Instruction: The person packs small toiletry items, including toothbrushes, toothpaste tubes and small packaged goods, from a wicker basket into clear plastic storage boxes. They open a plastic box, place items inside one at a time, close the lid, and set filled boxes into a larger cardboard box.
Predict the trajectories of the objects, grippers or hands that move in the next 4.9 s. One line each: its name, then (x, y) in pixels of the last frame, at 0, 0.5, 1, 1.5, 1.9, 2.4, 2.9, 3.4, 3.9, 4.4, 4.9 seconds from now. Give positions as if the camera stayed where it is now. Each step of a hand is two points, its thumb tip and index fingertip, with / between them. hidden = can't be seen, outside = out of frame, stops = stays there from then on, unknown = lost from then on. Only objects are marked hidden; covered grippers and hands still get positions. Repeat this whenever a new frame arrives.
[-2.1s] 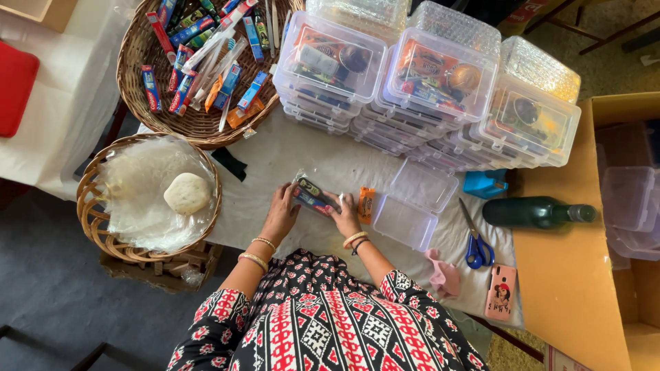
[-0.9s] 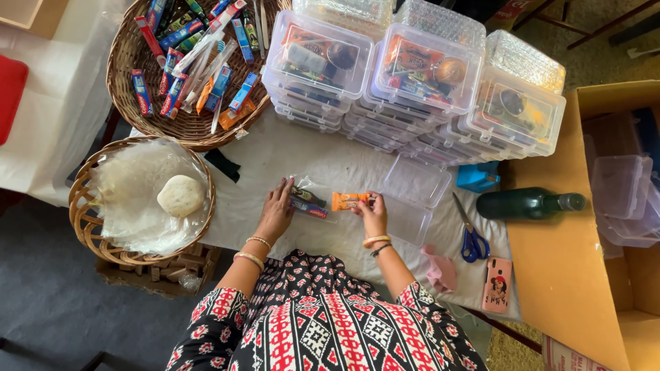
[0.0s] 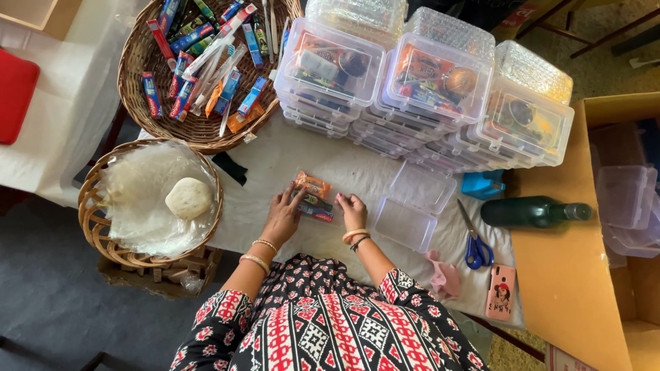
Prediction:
clear pouch of toiletries: (315, 207) (315, 206) (321, 208) (389, 224) (402, 222) (403, 224) (407, 230) (400, 228) (395, 226) stops
small orange packet: (312, 185) (312, 184) (318, 189) (389, 205) (402, 204) (406, 208) (408, 213) (400, 211) (397, 210) stops
clear plastic hinged box: (411, 209) (411, 209) (411, 209) (411, 209) (411, 209) (411, 209) (411, 209) (411, 209) (409, 206) (401, 221) (397, 218)
left hand: (299, 213)/(304, 187) (299, 213)/(306, 188) (309, 211)/(308, 186) (375, 225)/(381, 199) (385, 223)/(395, 198) (390, 224)/(400, 203) (388, 226)/(397, 204) (383, 230)/(394, 201) (395, 203)/(390, 175) (381, 211)/(378, 201) (372, 222)/(371, 199)
right hand: (341, 194)/(337, 196) (343, 198)/(362, 182) (343, 203)/(347, 202) (416, 219)/(416, 219) (422, 221)/(430, 216) (420, 221)/(425, 220) (434, 223)/(448, 211) (418, 235)/(420, 217) (415, 241)/(420, 219) (440, 232)/(433, 227) (408, 247)/(429, 223)

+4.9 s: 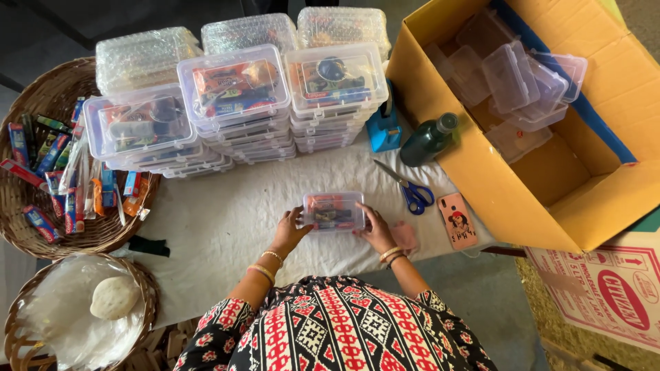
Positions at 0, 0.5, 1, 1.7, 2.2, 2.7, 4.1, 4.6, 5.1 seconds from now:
clear pouch of toiletries: (333, 218) (330, 228) (299, 241) (156, 128) (163, 122) (167, 117) hidden hidden hidden
small orange packet: (326, 204) (319, 214) (290, 222) (133, 107) (147, 104) (152, 98) hidden hidden hidden
clear plastic hinged box: (333, 211) (328, 221) (295, 235) (123, 125) (132, 122) (126, 114) stops
pink cloth: (403, 237) (403, 237) (403, 237) (387, 235) (385, 234) (317, 249) (563, 145) (548, 154) (537, 161)
clear plastic box with red sticker: hidden hidden hidden hidden hidden hidden (536, 143) (477, 156) (510, 154)
left hand: (313, 226)/(302, 206) (303, 236)/(298, 224) (263, 250)/(261, 233) (95, 149)/(88, 125) (105, 141)/(95, 127) (234, 240)/(232, 231) (262, 252)/(281, 231) unknown
right hand: (352, 233)/(358, 202) (352, 241)/(352, 221) (349, 244)/(354, 220) (377, 240)/(387, 219) (378, 239)/(386, 219) (315, 260)/(302, 252) (580, 142)/(581, 131) (517, 141)/(517, 132) (537, 146)/(537, 154)

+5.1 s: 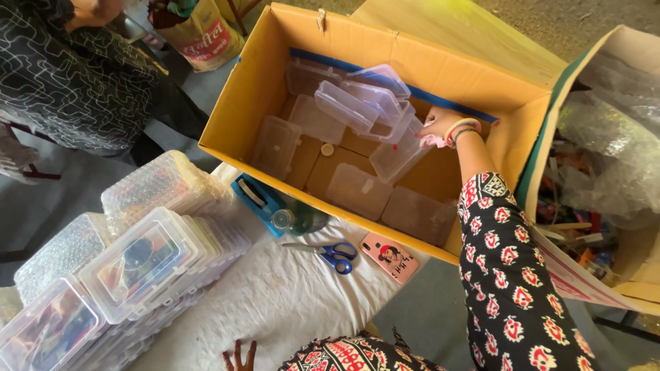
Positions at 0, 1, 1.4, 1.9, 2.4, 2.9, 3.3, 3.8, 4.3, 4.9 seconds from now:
pink cloth: (431, 139) (392, 164) (407, 156) (388, 296) (215, 367) outside outside outside (201, 346) (198, 341)
clear plastic box with red sticker: (401, 150) (371, 155) (387, 160) (323, 299) (256, 345) outside outside outside outside outside
left hand: (249, 364)/(254, 345) (271, 354)/(266, 327) (275, 370)/(265, 335) (256, 359)/(256, 314) outside/(212, 338) outside/(212, 368) outside/(182, 370) outside/(181, 367) outside/(196, 364) outside
right hand: (415, 134)/(426, 135) (376, 141)/(386, 143) (395, 141)/(410, 136) (363, 267)/(357, 247) outside/(214, 370) outside/(188, 370) (237, 368)/outside outside/(224, 360) (210, 358)/(207, 336) (221, 357)/(210, 360)

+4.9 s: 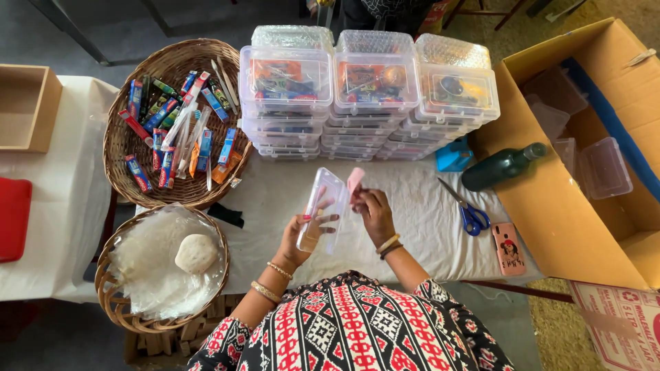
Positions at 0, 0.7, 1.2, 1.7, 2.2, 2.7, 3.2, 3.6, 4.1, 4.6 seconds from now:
pink cloth: (356, 183) (341, 244) (427, 226) (406, 221) (413, 230) (417, 237) (422, 256) (384, 215) (320, 245) (366, 234)
clear plastic box with red sticker: (325, 211) (333, 208) (344, 228) (370, 222) (385, 206) stops
small orange packet: (227, 167) (227, 167) (227, 167) (227, 167) (227, 167) (227, 167) (227, 168) (227, 171) (304, 240) (296, 231)
left hand: (306, 217)/(325, 190) (305, 212)/(322, 186) (319, 214)/(339, 205) (284, 221)/(290, 214) (197, 273)/(201, 269) (214, 203)/(212, 201) (222, 176)/(219, 171) (223, 174)/(224, 171) (312, 244)/(309, 236) (292, 217)/(297, 208)
right hand: (358, 208)/(354, 202) (341, 245)/(334, 243) (386, 231)/(393, 211) (399, 218)/(397, 213) (420, 210)/(423, 208) (420, 247)/(425, 239) (420, 251)/(424, 249) (390, 220)/(390, 207) (313, 252)/(305, 240) (363, 235)/(362, 235)

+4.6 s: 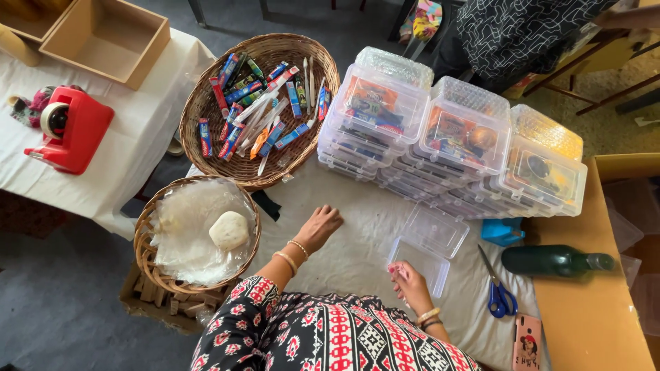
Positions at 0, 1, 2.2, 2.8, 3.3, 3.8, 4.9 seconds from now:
pink cloth: (395, 270) (405, 272) (377, 277) (378, 283) hidden hidden (357, 246)
small orange packet: (339, 246) (328, 222) stops
red and blue toothpaste carton: (292, 136) (292, 136) (327, 213) (325, 206) stops
small green bottle: (301, 94) (301, 94) (301, 94) (301, 94) (298, 109) (296, 123) (353, 214)
left hand: (332, 228)/(340, 222) (283, 149)/(280, 145) (319, 217)/(313, 214) (307, 154)/(305, 152) (310, 122)/(307, 108) (299, 132)/(297, 134) (362, 249)/(366, 247)
right hand: (392, 270)/(390, 270) (399, 278)/(401, 274) (371, 279)/(375, 275) (377, 284)/(376, 280) unknown

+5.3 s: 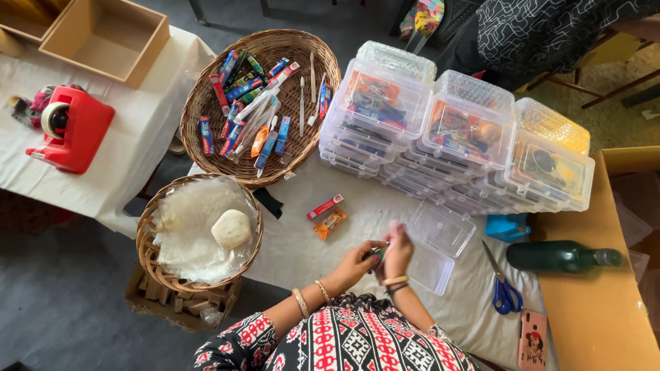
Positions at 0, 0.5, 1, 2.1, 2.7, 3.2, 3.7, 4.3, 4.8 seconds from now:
pink cloth: (393, 233) (384, 256) (375, 278) (366, 275) (367, 277) (365, 277) (367, 283) stops
small green bottle: (377, 253) (376, 228) (350, 225) (348, 233) stops
white toothbrush in clear wrapper: (257, 103) (257, 103) (257, 103) (257, 103) (271, 98) (271, 96) (271, 98) (257, 94) (267, 113)
left hand: (376, 257)/(382, 250) (365, 245)/(374, 223) (341, 244)/(357, 224) (280, 148)/(277, 135) (260, 128)/(263, 127) (263, 130)/(261, 129) (260, 121)/(259, 118) (254, 106)/(253, 104) (263, 129)/(263, 126)
right hand: (398, 229)/(386, 234) (373, 243)/(357, 239) (373, 264)/(366, 265) (358, 295)/(365, 270) (353, 314)/(361, 286) (352, 323)/(361, 292) (361, 307)/(367, 281) (363, 304)/(371, 279) (364, 303)/(373, 278)

